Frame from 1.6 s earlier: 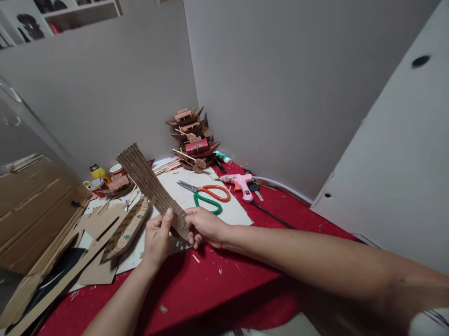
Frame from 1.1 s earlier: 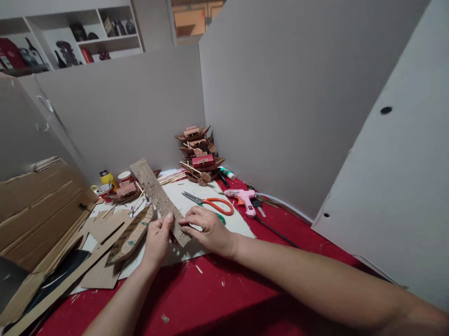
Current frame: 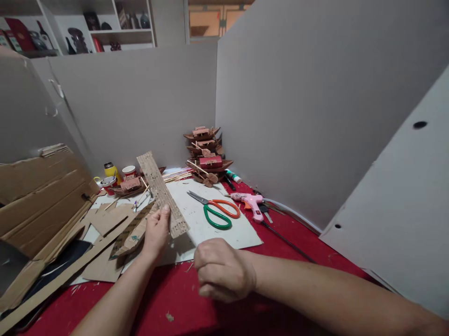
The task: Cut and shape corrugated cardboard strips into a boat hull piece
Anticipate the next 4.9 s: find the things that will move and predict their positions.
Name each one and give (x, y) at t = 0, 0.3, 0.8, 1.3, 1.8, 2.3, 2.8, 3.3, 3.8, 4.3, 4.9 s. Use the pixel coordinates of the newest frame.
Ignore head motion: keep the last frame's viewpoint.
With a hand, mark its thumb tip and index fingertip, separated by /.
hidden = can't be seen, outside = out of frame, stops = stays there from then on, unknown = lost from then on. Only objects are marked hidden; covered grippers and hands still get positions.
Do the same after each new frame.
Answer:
peeled corrugated cardboard strip: (161, 191) (170, 193) (183, 184) (190, 197) (197, 189) (194, 188) (193, 182) (179, 187) (191, 193) (193, 193) (192, 199)
left hand: (170, 206)/(166, 224) (177, 209)/(173, 226) (184, 211)/(177, 227) (182, 210)/(183, 221) (189, 209)/(186, 223) (189, 210)/(184, 222) (187, 209)/(182, 222) (186, 211)/(186, 218) (194, 220)/(192, 230) (193, 222)/(190, 236) (187, 218)/(187, 230)
right hand: (200, 284)/(201, 283) (192, 232)/(188, 223) (192, 226)/(191, 225) (198, 228)/(201, 230) (198, 226)/(202, 229) (193, 230)/(195, 231) (192, 228)/(195, 228) (196, 208)/(197, 213) stops

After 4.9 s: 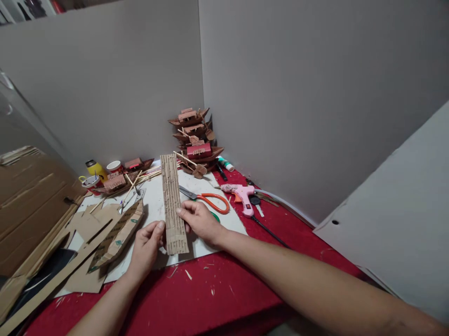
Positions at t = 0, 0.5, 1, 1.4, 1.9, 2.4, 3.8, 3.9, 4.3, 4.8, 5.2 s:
peeled corrugated cardboard strip: (173, 203) (160, 237) (176, 277) (181, 281) (172, 268) (174, 262) (179, 276) (180, 277) (180, 276) (177, 266) (181, 265)
left hand: (166, 225)/(168, 236) (147, 217)/(150, 217) (174, 233)/(180, 224) (177, 239)/(184, 236) (171, 228)/(176, 227) (173, 229)/(174, 238) (181, 238)/(187, 243) (181, 238)/(185, 245) (181, 237)/(185, 240) (178, 232)/(179, 226) (180, 232)/(179, 227)
right hand: (175, 210)/(180, 220) (167, 243)/(178, 248) (170, 230)/(170, 230) (173, 231)/(173, 236) (181, 215)/(182, 223) (172, 229)/(176, 230) (183, 237)/(185, 242) (185, 237)/(185, 242) (181, 234)/(183, 237) (181, 221)/(179, 223) (180, 232)/(176, 205)

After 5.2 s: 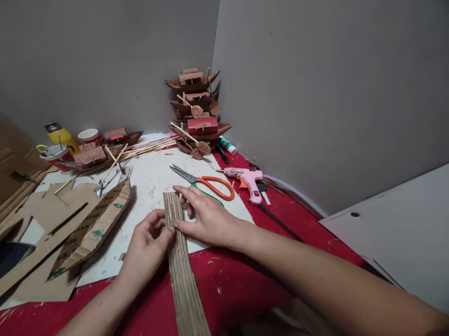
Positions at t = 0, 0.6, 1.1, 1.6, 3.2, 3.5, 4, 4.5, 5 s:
peeled corrugated cardboard strip: (181, 266) (180, 272) (180, 268) (183, 273) (123, 220) (130, 234) (161, 179) (161, 181) (156, 183)
left hand: (180, 224)/(177, 217) (177, 226)/(176, 220) (177, 225)/(176, 215) (181, 229)/(178, 219) (109, 191)/(109, 190) (120, 199)/(118, 194) (159, 221)/(159, 215) (162, 219)/(157, 216) (162, 217)/(156, 219)
right hand: (177, 223)/(173, 189) (172, 222)/(170, 215) (173, 216)/(170, 210) (175, 216)/(174, 220) outside (151, 257)/(155, 253) (168, 218)/(172, 223) (167, 198)/(172, 212) (165, 213)/(178, 227)

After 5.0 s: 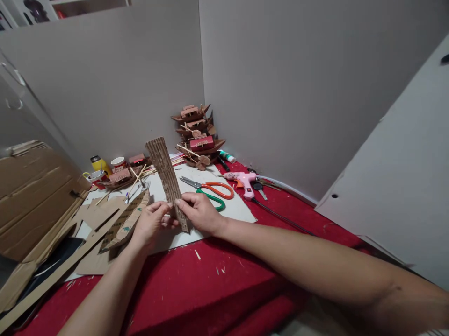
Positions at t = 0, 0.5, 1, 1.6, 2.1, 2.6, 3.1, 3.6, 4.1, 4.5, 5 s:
peeled corrugated cardboard strip: (169, 182) (172, 175) (185, 168) (186, 178) (189, 185) (174, 174) (175, 167) (173, 168) (184, 181) (183, 180) (178, 179)
left hand: (175, 204)/(171, 209) (169, 207)/(169, 209) (183, 211)/(183, 212) (186, 213)/(184, 215) (185, 222)/(186, 228) (180, 207)/(177, 207) (181, 208)/(176, 203) (181, 208)/(178, 204) (185, 215)/(181, 217) (186, 213)/(181, 214) (181, 212)/(178, 209)
right hand: (177, 202)/(187, 212) (177, 196)/(182, 208) (189, 179)/(192, 187) (177, 210)/(181, 213) (182, 221)/(184, 225) (185, 198)/(186, 199) (179, 208)/(179, 210) (183, 202)/(180, 199) (182, 214)/(184, 219) (181, 213)/(182, 213) (192, 197)/(185, 198)

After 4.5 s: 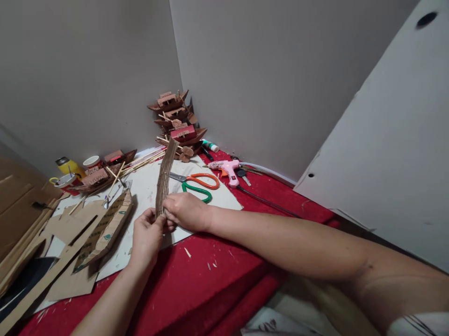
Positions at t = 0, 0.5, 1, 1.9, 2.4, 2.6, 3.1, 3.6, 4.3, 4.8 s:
peeled corrugated cardboard strip: (164, 177) (159, 176) (170, 178) (172, 182) (175, 185) (163, 174) (149, 159) (147, 224) (150, 234) (140, 255)
left hand: (170, 213)/(165, 214) (165, 212)/(161, 209) (173, 213)/(169, 212) (174, 213)/(170, 210) (177, 215)/(175, 215) (158, 208)/(153, 208) (154, 206)/(151, 202) (134, 198)/(140, 201) (128, 201)/(126, 199) (134, 200)/(137, 199)
right hand: (166, 212)/(167, 212) (175, 195)/(167, 197) (166, 210)/(167, 210) (166, 206)/(166, 209) (169, 207)/(167, 211) (165, 201)/(165, 206) (154, 188)/(155, 187) (159, 245)/(160, 244) (201, 191)/(199, 186) (198, 198)/(198, 194)

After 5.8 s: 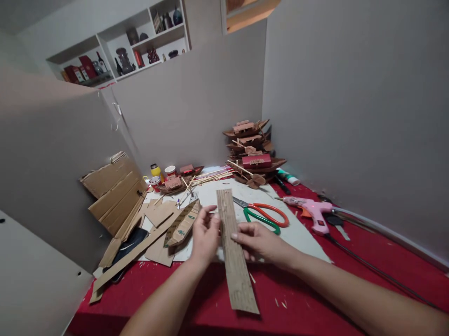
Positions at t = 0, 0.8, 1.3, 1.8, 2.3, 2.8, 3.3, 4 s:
peeled corrugated cardboard strip: (233, 248) (239, 240) (239, 240) (238, 239) (239, 234) (238, 236) (240, 238) (244, 253)
unfinished cardboard boat hull: (182, 225) (182, 225) (184, 222) (189, 205) (207, 189) stops
long flat cardboard strip with a slit: (137, 250) (146, 238) (148, 234) (168, 219) (170, 206) (161, 209) stops
white and blue pen: (182, 201) (182, 201) (182, 201) (182, 201) (182, 201) (182, 201) (182, 204) (197, 209)
left hand: (215, 212)/(214, 207) (150, 221)/(147, 218) (175, 219)/(174, 223) (183, 204)/(179, 209) (184, 188)/(182, 186) (174, 215)/(172, 206) (180, 209)/(179, 210) (203, 206)/(198, 207)
right hand: (229, 233)/(235, 242) (235, 225)/(243, 235) (236, 224)/(242, 232) (236, 223)/(242, 231) (235, 223)/(242, 233) (235, 224)/(243, 234) (235, 228)/(246, 236) (238, 232)/(241, 236)

